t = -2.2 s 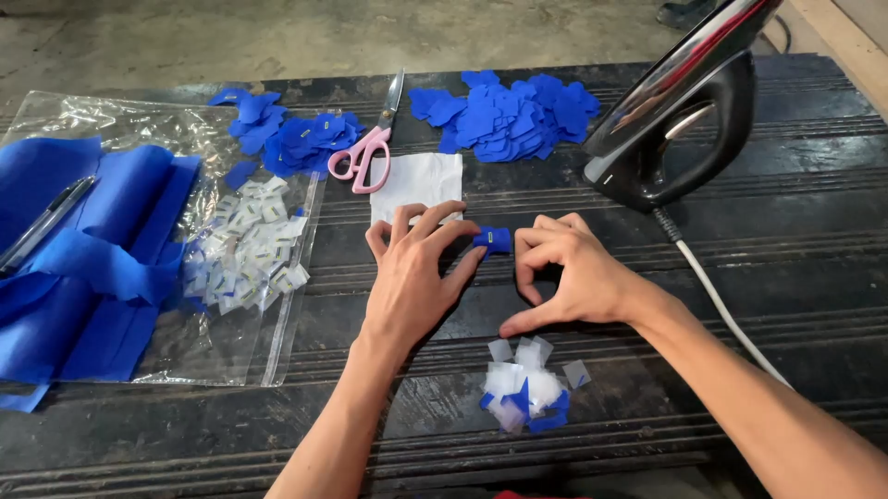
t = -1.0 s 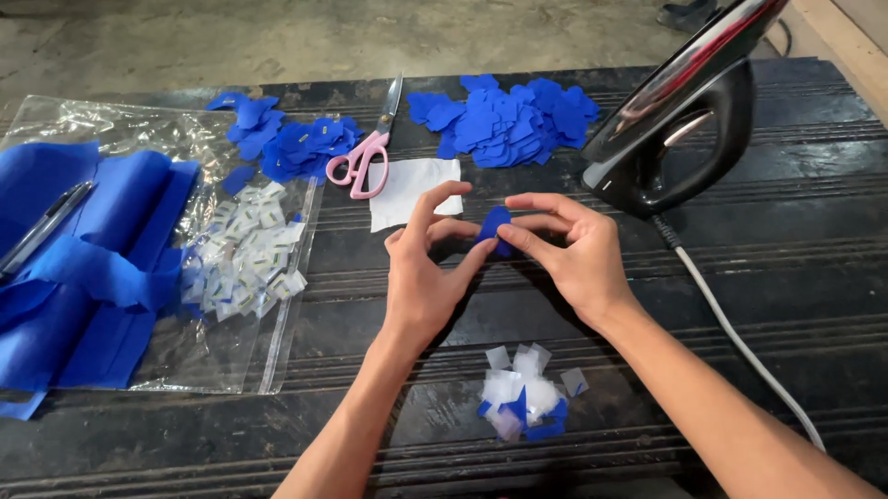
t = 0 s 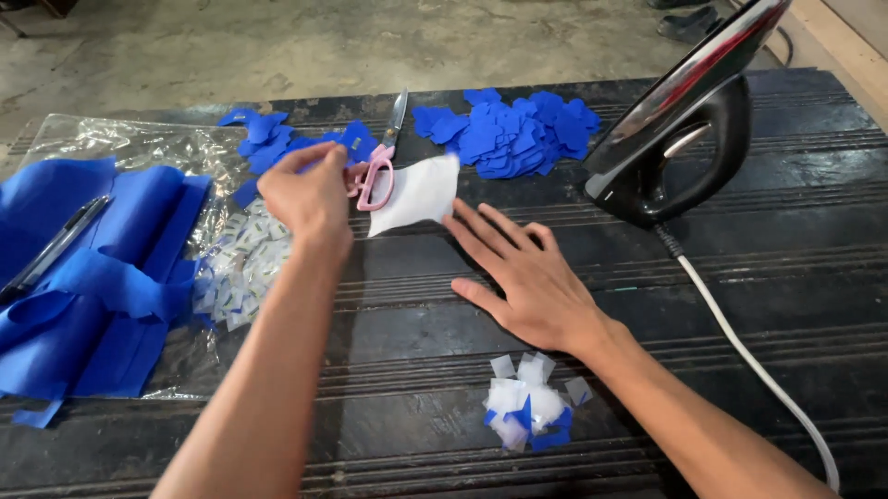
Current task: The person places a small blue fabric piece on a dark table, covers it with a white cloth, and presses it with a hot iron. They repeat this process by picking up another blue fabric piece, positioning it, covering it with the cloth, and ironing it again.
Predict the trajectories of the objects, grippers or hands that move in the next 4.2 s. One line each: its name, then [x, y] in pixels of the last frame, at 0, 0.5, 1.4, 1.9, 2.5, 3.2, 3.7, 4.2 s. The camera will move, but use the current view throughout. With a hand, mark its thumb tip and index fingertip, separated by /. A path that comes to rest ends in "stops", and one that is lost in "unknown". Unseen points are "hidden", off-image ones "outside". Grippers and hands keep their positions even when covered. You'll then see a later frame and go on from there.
small blue fabric piece: [352, 143] [334, 139] hidden hidden hidden hidden hidden hidden
left hand: [338, 152]/[337, 146] [318, 137]/[316, 132] [436, 219]/[441, 213] [435, 215]/[440, 213] [434, 219]/[441, 215] [442, 220]/[441, 213] [387, 211]/[393, 199] [308, 242]/[300, 243]
right hand: [454, 282]/[444, 222] [453, 280]/[447, 237] [468, 224]/[461, 198] [457, 179]/[464, 151] [508, 249]/[501, 269] [502, 253]/[497, 242] [504, 246]/[498, 242] [500, 253]/[497, 244]

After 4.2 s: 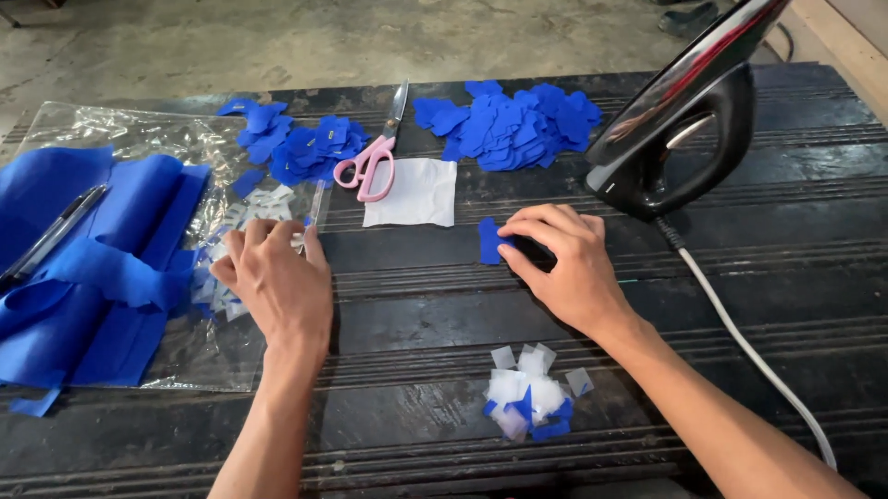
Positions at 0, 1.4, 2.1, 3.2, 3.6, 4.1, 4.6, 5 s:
left hand: [311, 232]/[304, 233] [483, 236]/[491, 224] [483, 240]/[491, 232] [489, 247]/[492, 238] [484, 247]/[483, 239] [481, 239]/[485, 228] [473, 237]/[478, 221] [481, 256]/[479, 195]
right hand: [504, 245]/[501, 236] [500, 245]/[499, 215] [499, 248]/[494, 227] [497, 244]/[490, 217] [484, 258]/[493, 246] [488, 245]/[492, 239] [492, 241]/[493, 230] [494, 250]/[493, 238]

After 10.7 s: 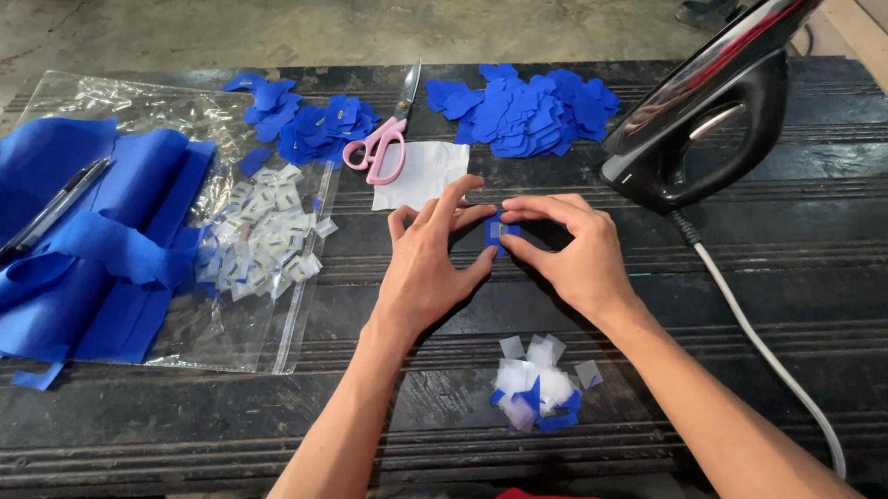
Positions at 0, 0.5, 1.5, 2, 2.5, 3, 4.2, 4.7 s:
left hand: [493, 255]/[482, 181] [493, 255]/[485, 183] [493, 256]/[484, 183] [492, 254]/[485, 183] [491, 255]/[484, 185] [491, 257]/[484, 185] [489, 254]/[483, 183] [449, 227]/[441, 169]

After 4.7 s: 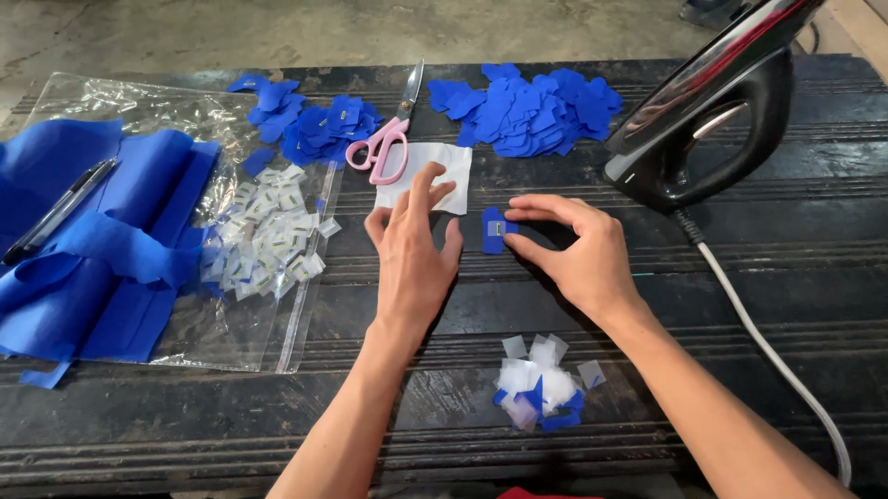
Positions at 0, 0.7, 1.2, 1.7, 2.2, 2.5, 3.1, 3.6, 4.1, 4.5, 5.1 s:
white square cloth: [423, 176] [429, 181] [443, 177] [493, 200] [496, 219] [497, 222] [498, 231] [499, 230] [499, 230] [498, 231] [492, 233]
black and chrome clothes iron: [713, 107] [713, 107] [713, 107] [713, 107] [713, 107] [713, 107] [713, 107] [713, 107] [698, 102] [598, 132] [615, 218]
left hand: [451, 227]/[443, 169] [423, 223]/[437, 166] [437, 213]/[435, 162] [500, 250]/[515, 211] [458, 224]/[451, 204] [458, 229]/[454, 212] stops
right hand: [505, 239]/[507, 205] [507, 239]/[509, 205] [512, 219]/[515, 199] [543, 192]/[510, 192] [543, 196]/[519, 208] [546, 198]/[520, 212] [572, 187]/[548, 204] [725, 164]/[747, 202] [737, 134]/[747, 138] [639, 103]/[659, 105] [590, 181]/[641, 162]

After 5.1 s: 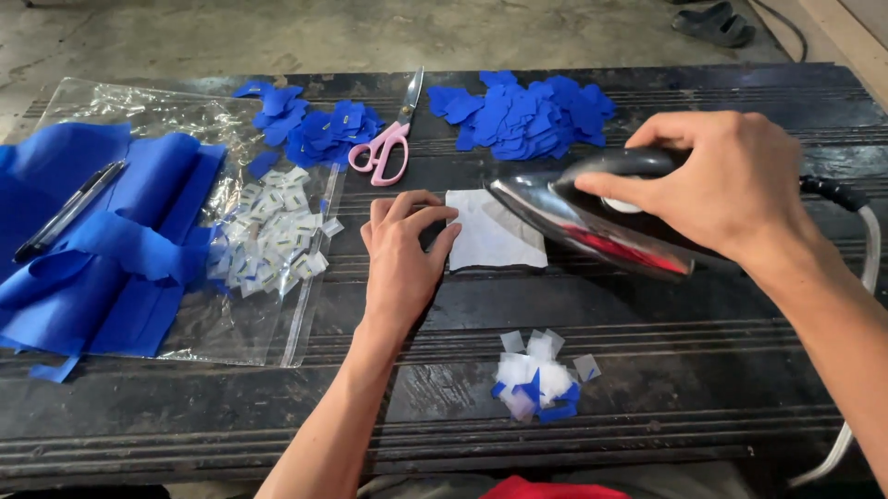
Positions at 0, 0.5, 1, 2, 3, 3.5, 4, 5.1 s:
black and chrome clothes iron: [610, 215] [608, 228] [604, 229] [602, 231] [606, 229] [616, 232] [657, 118] [725, 122]
right hand: [586, 179]/[634, 162] [577, 208]/[620, 189] [582, 214]/[621, 195] [585, 210]/[622, 182] [585, 211]/[624, 199] [593, 218]/[630, 193] [708, 99]/[734, 139] [774, 135]/[742, 171]

